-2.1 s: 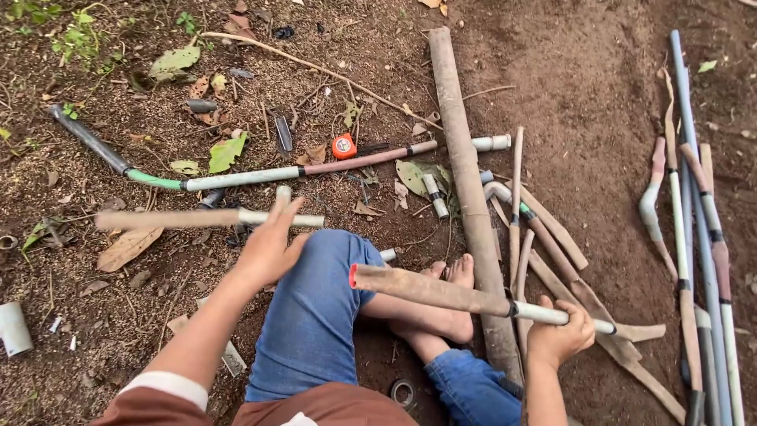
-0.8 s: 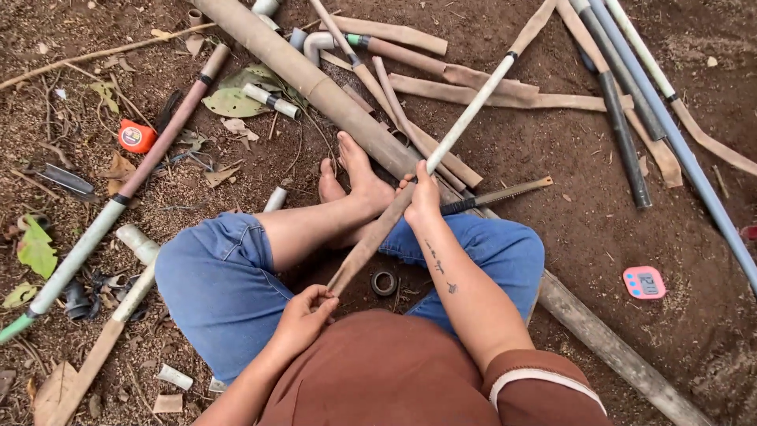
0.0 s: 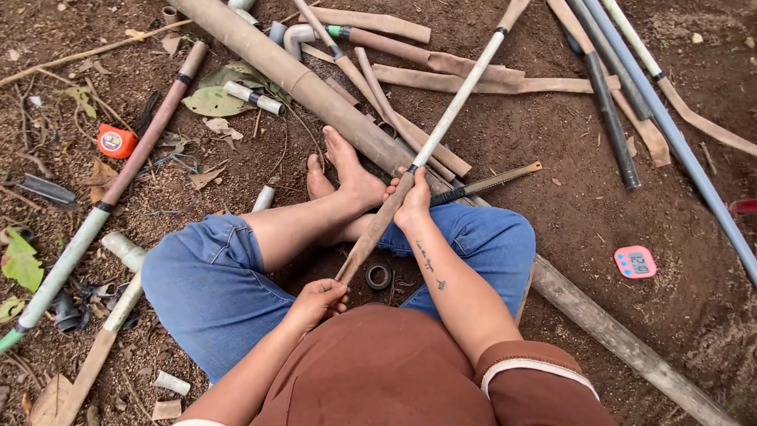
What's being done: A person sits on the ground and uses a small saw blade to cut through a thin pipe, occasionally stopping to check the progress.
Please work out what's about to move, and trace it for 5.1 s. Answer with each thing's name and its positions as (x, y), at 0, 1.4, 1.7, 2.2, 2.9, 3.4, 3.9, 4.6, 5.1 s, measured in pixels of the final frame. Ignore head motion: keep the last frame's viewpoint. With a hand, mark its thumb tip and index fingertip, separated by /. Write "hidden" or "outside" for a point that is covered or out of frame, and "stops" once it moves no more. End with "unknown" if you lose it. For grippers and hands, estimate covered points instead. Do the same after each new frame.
white pipe with tan hose on both ends: (431, 146) (438, 145) (442, 136) (445, 138) (447, 138) (443, 139) (446, 139) (452, 142) (457, 128)
left hand: (345, 286)/(346, 292) (333, 273)/(327, 277) (328, 263)/(326, 262) (324, 255)/(348, 257) (294, 247)/(346, 243) (285, 245)/(338, 237) (297, 247)/(344, 238) (305, 254)/(356, 253) (331, 244)/(375, 241)
right hand: (425, 167)/(402, 169) (411, 157)/(403, 173) (419, 147)/(412, 164) (429, 148)/(423, 160) (409, 157)/(402, 171) (406, 155)/(396, 170) (407, 154)/(400, 169) (403, 168)/(410, 187) (397, 177)/(400, 195)

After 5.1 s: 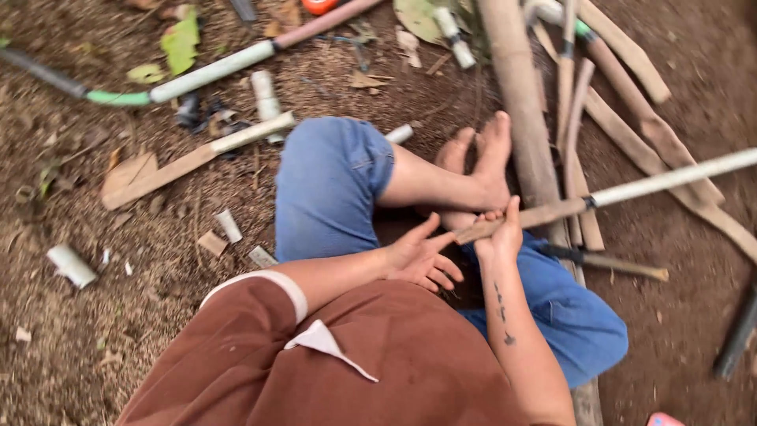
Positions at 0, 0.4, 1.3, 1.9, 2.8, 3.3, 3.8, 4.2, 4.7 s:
white pipe with tan hose on both ends: (621, 193) (617, 171) (594, 153) (589, 179) (592, 171) (592, 167) (608, 162) (605, 156) (591, 153)
left hand: (430, 212)/(457, 233) (430, 232)/(461, 243) (419, 231)/(457, 236) (416, 227)/(438, 256) (440, 275)/(456, 254) (415, 225)/(452, 250) (431, 233)/(464, 247) (427, 219)/(463, 236) (427, 228)/(432, 243)
right hand: (519, 193)/(507, 210) (513, 194)/(505, 212) (497, 181)/(491, 205) (537, 185)/(509, 198) (499, 209)/(481, 231) (478, 207)/(462, 224) (470, 201)/(462, 218) (469, 192)/(453, 206) (471, 199)/(454, 212)

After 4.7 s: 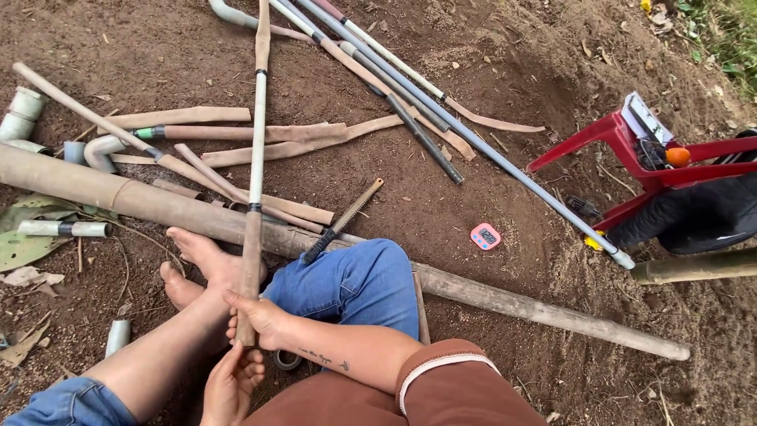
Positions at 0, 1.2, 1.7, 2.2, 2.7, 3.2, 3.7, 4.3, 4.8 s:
white pipe with tan hose on both ends: (257, 183) (257, 178) (259, 180) (263, 175) (270, 173) (277, 197) (281, 196) (259, 197) (250, 187)
left hand: (235, 344)/(254, 346) (248, 356)/(255, 332) (240, 352)/(265, 335) (270, 353)/(255, 329) (255, 319)/(242, 308) (183, 242)/(202, 234) (190, 229)/(204, 229) (265, 317)/(251, 305) (252, 335)/(239, 327)
right hand: (226, 294)/(233, 312) (229, 298)/(226, 305) (238, 285)/(241, 308) (239, 289)/(256, 266) (248, 282)/(251, 274) (259, 239)/(259, 258) (254, 249)/(262, 271) (252, 291)/(246, 256) (252, 306)/(240, 303)

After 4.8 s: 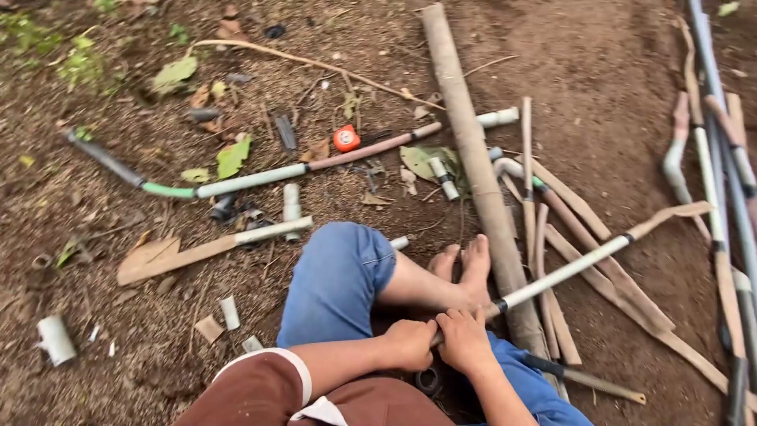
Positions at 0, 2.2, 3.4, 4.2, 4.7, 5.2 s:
white pipe with tan hose on both ends: (544, 284) (544, 263) (433, 212) (456, 206) (454, 168) (459, 166)
thin and thick tan hoses taped together: (528, 195) (528, 195) (516, 217) (557, 218) (561, 210) (563, 213)
left hand: (427, 352)/(425, 337) (477, 229)/(460, 241) (408, 339)/(403, 324) (427, 349)/(438, 328) (424, 270)/(425, 263) (429, 275)/(430, 265)

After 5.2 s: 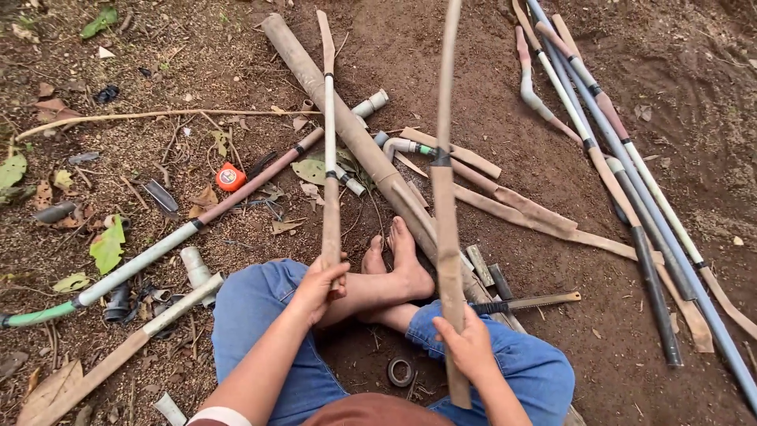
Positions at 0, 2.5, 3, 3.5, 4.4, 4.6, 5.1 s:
white pipe with tan hose on both ends: (330, 151) (141, 129) (147, 130) (146, 133) (162, 126) (167, 128) (158, 135)
thin and thick tan hoses taped together: (442, 157) hidden hidden hidden (390, 304) (389, 296) (377, 302)
left hand: (345, 267)/(345, 256) (239, 186)/(244, 197) (240, 184)/(248, 196) (229, 183)/(247, 194) (260, 172)/(274, 184) (258, 173)/(273, 188) (237, 184)/(251, 183)

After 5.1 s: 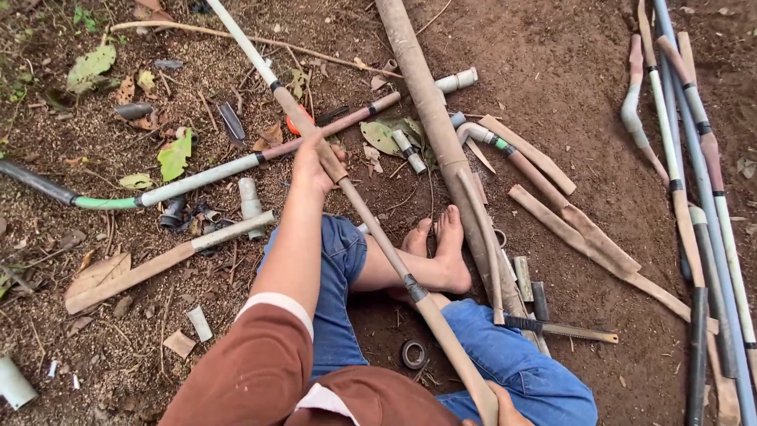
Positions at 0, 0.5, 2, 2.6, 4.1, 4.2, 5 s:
white pipe with tan hose on both ends: (260, 65) (275, 82) (404, 8) (341, 28) (256, 71) (247, 69) (121, 304)
thin and thick tan hoses taped together: (414, 288) (437, 316) (436, 347) (447, 307) (447, 335) (445, 338) (521, 277)
left hand: (316, 133)/(328, 136) (332, 131)/(339, 143) (421, 139)/(424, 151) (406, 137)/(411, 149) (329, 140)/(337, 147) (324, 146)/(331, 153) (321, 267)/(343, 267)
right hand: (462, 423)/(488, 381) (467, 395)/(477, 356) (439, 409)/(438, 383) (454, 382)/(468, 348) (470, 407)/(476, 367) (471, 409)/(476, 369) (585, 278)/(582, 270)

